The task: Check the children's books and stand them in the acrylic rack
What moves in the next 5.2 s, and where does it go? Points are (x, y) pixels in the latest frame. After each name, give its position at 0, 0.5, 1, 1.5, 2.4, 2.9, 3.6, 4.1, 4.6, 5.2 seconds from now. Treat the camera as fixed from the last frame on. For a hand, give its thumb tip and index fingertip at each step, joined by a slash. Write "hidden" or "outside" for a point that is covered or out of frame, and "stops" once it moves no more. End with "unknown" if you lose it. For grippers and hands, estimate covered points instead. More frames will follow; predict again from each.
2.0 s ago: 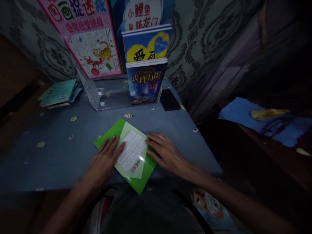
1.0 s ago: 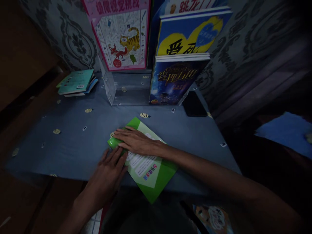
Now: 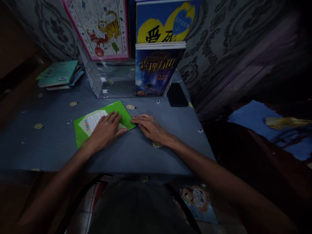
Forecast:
green children's picture book: (101, 126) (105, 126) (108, 126) (108, 126) (106, 127) (106, 127) (106, 127) (105, 125) (108, 124) (109, 123)
left hand: (127, 128)/(122, 116) (130, 128)/(126, 124) (130, 126)/(128, 124) (130, 127)/(128, 124) (128, 127)/(127, 126) (128, 128)/(127, 127) (129, 129)/(127, 127) (110, 128)/(110, 123) (108, 147)/(108, 135) (115, 151)/(119, 142)
right hand: (139, 124)/(128, 123) (141, 124)/(129, 123) (142, 123)/(130, 121) (138, 125)/(131, 122) (135, 126)/(130, 124) (135, 124)/(130, 125) (135, 127)/(132, 128) (134, 129)/(134, 126) (129, 108)/(128, 106) (127, 106)/(126, 101)

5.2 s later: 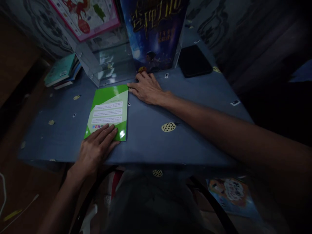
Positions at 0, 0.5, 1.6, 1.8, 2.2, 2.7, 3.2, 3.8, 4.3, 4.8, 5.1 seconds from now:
green children's picture book: (108, 111) (108, 111) (109, 111) (108, 112) (105, 114) (103, 115) (103, 115) (103, 115) (102, 115) (102, 115) (100, 114)
left hand: (117, 140)/(120, 130) (115, 139)/(120, 131) (114, 141)/(120, 135) (113, 142)/(120, 135) (113, 142)/(119, 136) (112, 142)/(119, 136) (112, 142)/(118, 137) (113, 144)/(119, 137) (116, 150)/(123, 141) (119, 150)/(123, 144) (119, 152)/(123, 143)
right hand: (127, 90)/(126, 86) (126, 104)/(123, 106) (125, 136)/(120, 138) (125, 137)/(119, 139) (124, 138)/(118, 140) (122, 139)/(118, 141) (123, 140)/(118, 143) (123, 143)/(122, 145) (126, 143)/(125, 145) (125, 146)/(125, 145) (124, 146)/(119, 148)

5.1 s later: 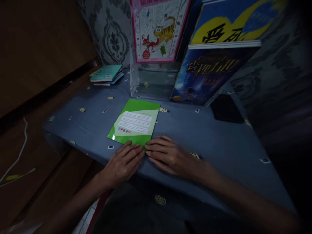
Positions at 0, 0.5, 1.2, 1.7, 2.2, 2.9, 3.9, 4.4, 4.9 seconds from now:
green children's picture book: (136, 120) (136, 122) (137, 122) (138, 122) (137, 122) (141, 145) (122, 139) (146, 107) (165, 121)
left hand: (140, 160)/(148, 154) (120, 150)/(125, 144) (119, 140)/(120, 137) (123, 132)/(123, 128) (128, 117)/(128, 118) (126, 139)/(134, 131) (110, 128)/(123, 126) (129, 108)/(126, 114) (144, 111)/(142, 109)
right hand: (149, 157)/(143, 156) (149, 159)/(142, 156) (150, 157)/(143, 154) (152, 133)/(148, 125) (155, 115)/(152, 109) (157, 159)/(147, 150) (167, 141)/(158, 137) (189, 109)/(194, 137) (193, 110)/(193, 130)

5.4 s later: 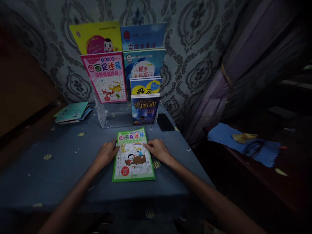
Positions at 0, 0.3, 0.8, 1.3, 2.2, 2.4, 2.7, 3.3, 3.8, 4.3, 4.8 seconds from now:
green children's picture book: (133, 153) (133, 154) (133, 156) (130, 157) (118, 151) (120, 150) (120, 150) (121, 151) (119, 150) (117, 151) (116, 156)
left hand: (119, 146)/(119, 142) (121, 141)/(122, 137) (121, 140)/(124, 136) (121, 139)/(123, 135) (138, 151)/(136, 150) (139, 150)/(137, 149) (139, 150)/(138, 150) (139, 152)/(139, 149) (138, 155)/(140, 151) (137, 151)/(141, 147) (124, 137)/(126, 133)
right hand: (143, 144)/(149, 152) (145, 144)/(149, 149) (123, 146)/(122, 138) (144, 134)/(140, 133) (142, 137)/(138, 141) (142, 136)/(140, 141) (142, 138)/(140, 143) (142, 140)/(146, 146) (144, 149)/(144, 152) (145, 150)/(143, 152) (140, 156)/(139, 152)

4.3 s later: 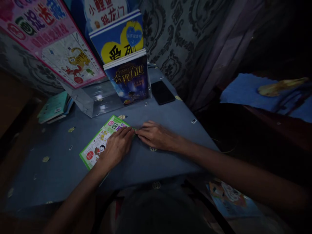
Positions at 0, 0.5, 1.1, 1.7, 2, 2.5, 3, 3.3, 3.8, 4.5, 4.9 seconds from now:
green children's picture book: (107, 144) (109, 148) (113, 141) (111, 141) (111, 141) (111, 142) (110, 143) (109, 142) (108, 143) (113, 142) (112, 144)
left hand: (130, 137)/(135, 131) (114, 125)/(117, 119) (107, 123)/(108, 120) (126, 168)/(128, 150) (125, 169)/(128, 155) (124, 169)/(126, 157) (122, 168)/(126, 159) (123, 168)/(127, 158) (119, 167)/(125, 158) (111, 152)/(109, 140) (98, 131)/(96, 124)
right hand: (138, 135)/(137, 136) (135, 142)/(133, 138) (125, 126)/(127, 118) (124, 126)/(125, 116) (126, 134)/(124, 131) (131, 167)/(126, 167) (131, 166)/(124, 167) (132, 171)/(127, 170) (125, 169)/(127, 169) (129, 168)/(121, 143) (127, 172)/(118, 139)

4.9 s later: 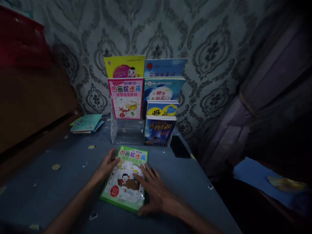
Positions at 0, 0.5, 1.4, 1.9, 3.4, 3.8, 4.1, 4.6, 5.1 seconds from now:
green children's picture book: (127, 177) (128, 174) (127, 158) (120, 153) (123, 94) (126, 99) stops
right hand: (137, 219)/(133, 174) (141, 213)/(137, 167) (142, 168)/(140, 168) (140, 158)/(136, 159) (137, 106)/(138, 93) (135, 112)/(138, 100) (133, 114)/(137, 101) stops

